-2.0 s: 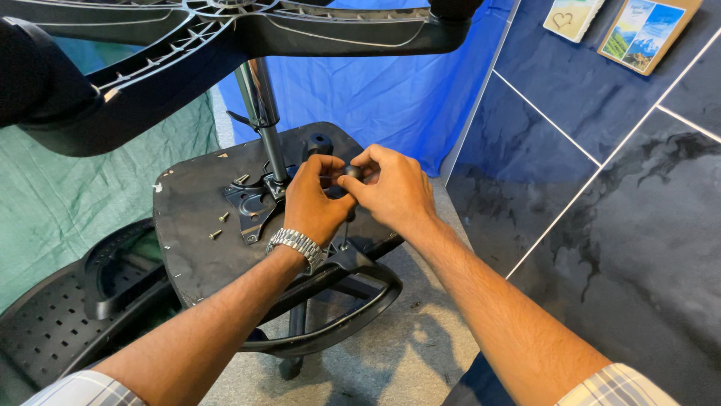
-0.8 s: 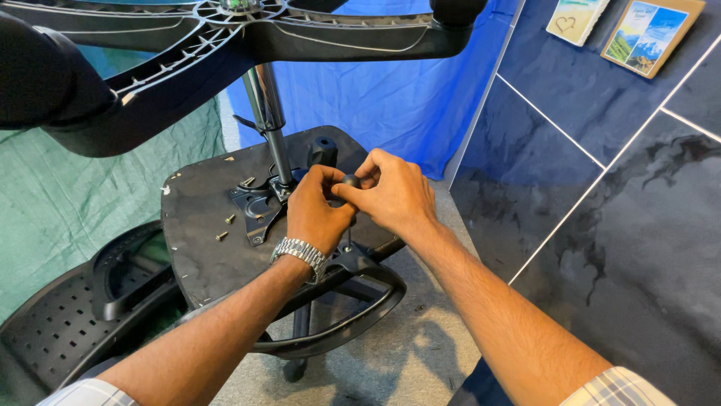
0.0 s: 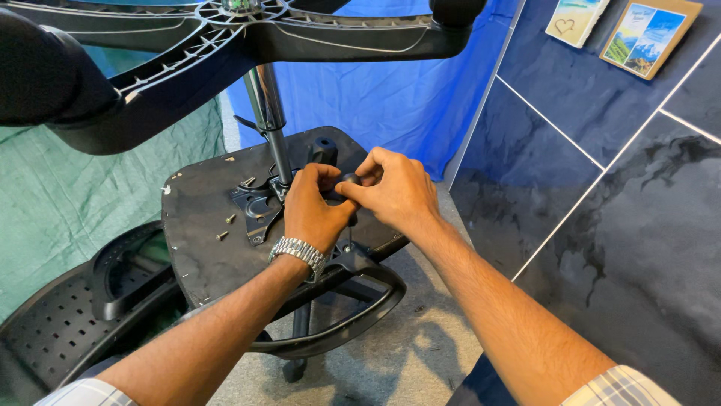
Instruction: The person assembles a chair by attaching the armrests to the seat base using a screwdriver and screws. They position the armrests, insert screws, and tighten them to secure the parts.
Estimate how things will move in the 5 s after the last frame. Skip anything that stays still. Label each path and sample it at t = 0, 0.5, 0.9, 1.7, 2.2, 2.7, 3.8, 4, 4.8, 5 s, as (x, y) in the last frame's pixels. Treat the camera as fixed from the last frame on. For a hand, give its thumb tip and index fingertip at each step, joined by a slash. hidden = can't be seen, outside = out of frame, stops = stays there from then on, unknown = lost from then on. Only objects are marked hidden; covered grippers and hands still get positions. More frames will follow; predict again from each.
right hand: (340, 190)/(364, 180) (349, 183)/(354, 166) (337, 190)/(367, 184) (336, 189)/(363, 179) (345, 187)/(353, 171) (336, 194)/(354, 161) (350, 183)/(346, 162) (350, 183)/(351, 166) (347, 183)/(349, 164) (340, 185)/(359, 173)

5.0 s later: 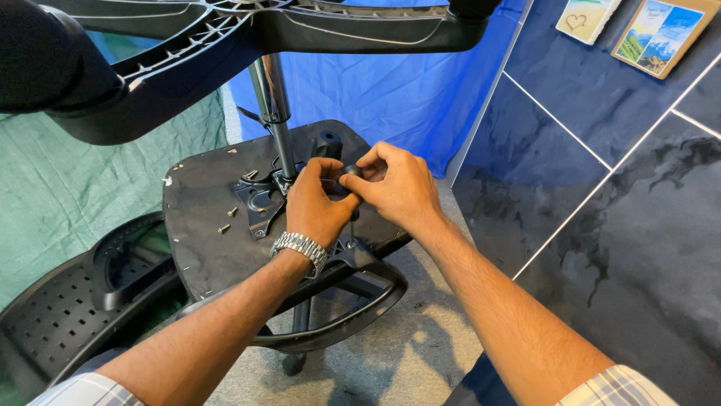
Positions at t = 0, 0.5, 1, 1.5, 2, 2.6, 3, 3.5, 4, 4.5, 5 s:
left hand: (358, 191)/(336, 170) (354, 186)/(342, 165) (354, 192)/(343, 179) (355, 190)/(349, 170) (357, 193)/(346, 175) (357, 193)/(346, 174) (362, 195)/(348, 180) (357, 196)/(350, 179) (354, 198)/(345, 173) stops
right hand: (343, 180)/(362, 169) (350, 181)/(349, 152) (341, 184)/(363, 173) (352, 183)/(352, 162) (354, 182)/(352, 160) (353, 181)/(354, 162) (360, 182)/(355, 159) (356, 186)/(358, 165) (346, 189)/(358, 149) (346, 183)/(357, 169) (345, 184)/(357, 156)

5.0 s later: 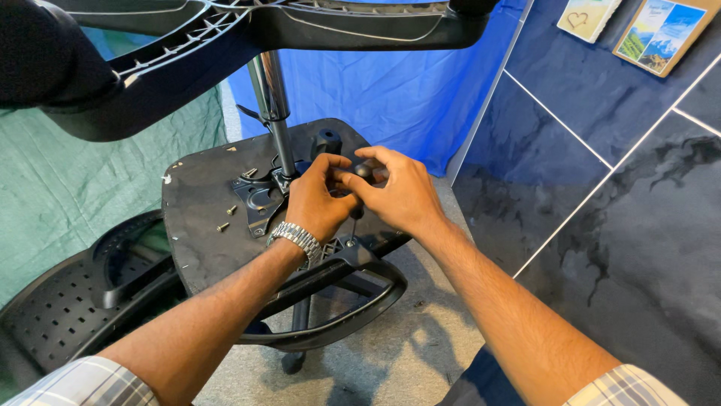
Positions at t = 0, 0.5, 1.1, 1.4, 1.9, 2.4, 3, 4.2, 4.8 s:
left hand: (357, 194)/(345, 166) (364, 191)/(347, 165) (366, 190)/(349, 174) (363, 190)/(350, 178) (359, 187)/(347, 180) (361, 191)/(342, 178) stops
right hand: (346, 180)/(359, 152) (354, 177)/(359, 159) (343, 181)/(363, 170) (344, 179)/(365, 169) (352, 183)/(356, 159) (349, 186)/(353, 167) (349, 187)/(349, 167) (349, 184)/(349, 162) (348, 182)/(348, 161)

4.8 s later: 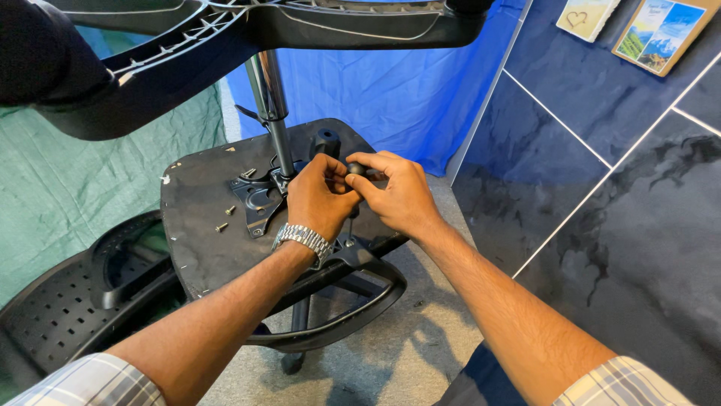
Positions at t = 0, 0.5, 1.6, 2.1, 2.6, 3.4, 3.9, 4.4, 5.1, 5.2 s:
left hand: (359, 184)/(342, 177) (359, 186)/(347, 178) (362, 190)/(348, 173) (359, 187)/(349, 173) (358, 189)/(351, 175) (363, 188)/(346, 170) (358, 190)/(347, 176) (347, 186)/(345, 171) (359, 190)/(353, 172) (357, 194)/(355, 168)
right hand: (349, 179)/(348, 157) (348, 179)/(357, 163) (348, 181)/(355, 156) (349, 179)/(356, 156) (350, 178)/(357, 154) (354, 177)/(350, 153) (346, 177)/(356, 158) (346, 184)/(349, 156) (348, 179)/(370, 167) (345, 183)/(361, 156)

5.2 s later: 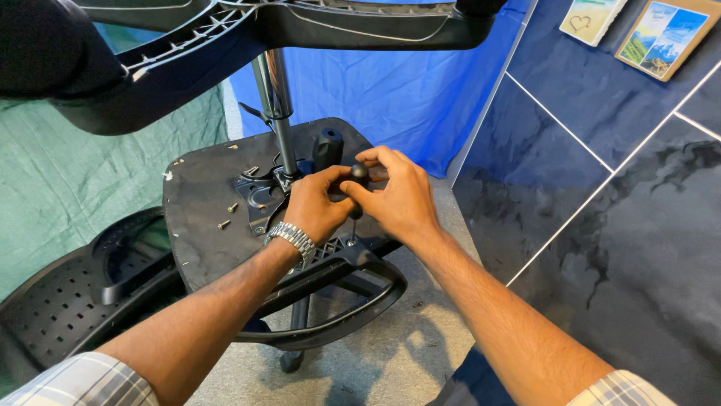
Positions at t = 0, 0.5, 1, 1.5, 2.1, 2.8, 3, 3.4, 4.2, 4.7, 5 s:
black-handled screwdriver: (356, 204) (357, 204) (359, 203) (360, 203) (356, 210) (329, 245) (321, 258) (296, 239) (263, 220) stops
black office chair seat with wheeled base and armrest: (276, 202) (276, 202) (276, 202) (276, 202) (276, 202) (276, 202) (284, 195) (277, 193) (265, 197) (256, 190) (259, 189)
left hand: (356, 197)/(354, 172) (359, 189)/(348, 173) (359, 194)/(348, 181) (359, 192)/(351, 176) (359, 186)/(352, 173) (300, 194)/(283, 176) (239, 222)/(218, 214) (217, 256)/(184, 232) (234, 263)/(187, 261) (236, 269)/(239, 281) (230, 271)/(242, 279)
right hand: (345, 186)/(361, 160) (352, 179)/(359, 160) (346, 182)/(368, 165) (357, 176)/(357, 155) (348, 177)/(358, 160) (360, 167)/(352, 187) (370, 197)/(353, 211) (325, 212)/(321, 217) (313, 212)/(334, 197) (242, 249)/(259, 212) (237, 283)/(248, 241)

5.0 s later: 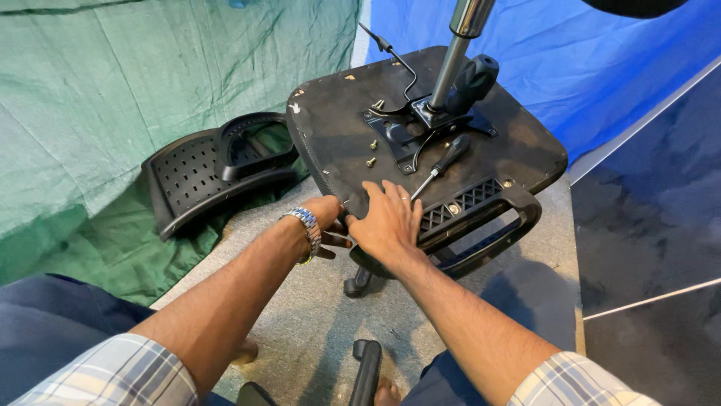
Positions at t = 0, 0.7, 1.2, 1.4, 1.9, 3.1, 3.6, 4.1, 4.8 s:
black office chair seat with wheeled base and armrest: (421, 131) (421, 141) (421, 149) (432, 150) (435, 153) (406, 138) (409, 138) (410, 139) (421, 123)
left hand: (342, 206)/(350, 217) (308, 150)/(291, 148) (309, 131)/(289, 152) (306, 124)/(295, 149) (311, 128)/(286, 146) (293, 136)/(267, 164) (290, 121)/(281, 139) (301, 114)/(265, 141) (307, 125)/(265, 154)
right hand: (348, 221)/(369, 181) (387, 254)/(390, 209) (450, 236)/(531, 230) (497, 211)/(474, 224) (499, 207)/(495, 216) (487, 175)/(484, 191) (481, 180)/(485, 196) (482, 174)/(475, 187) (494, 184)/(493, 201)

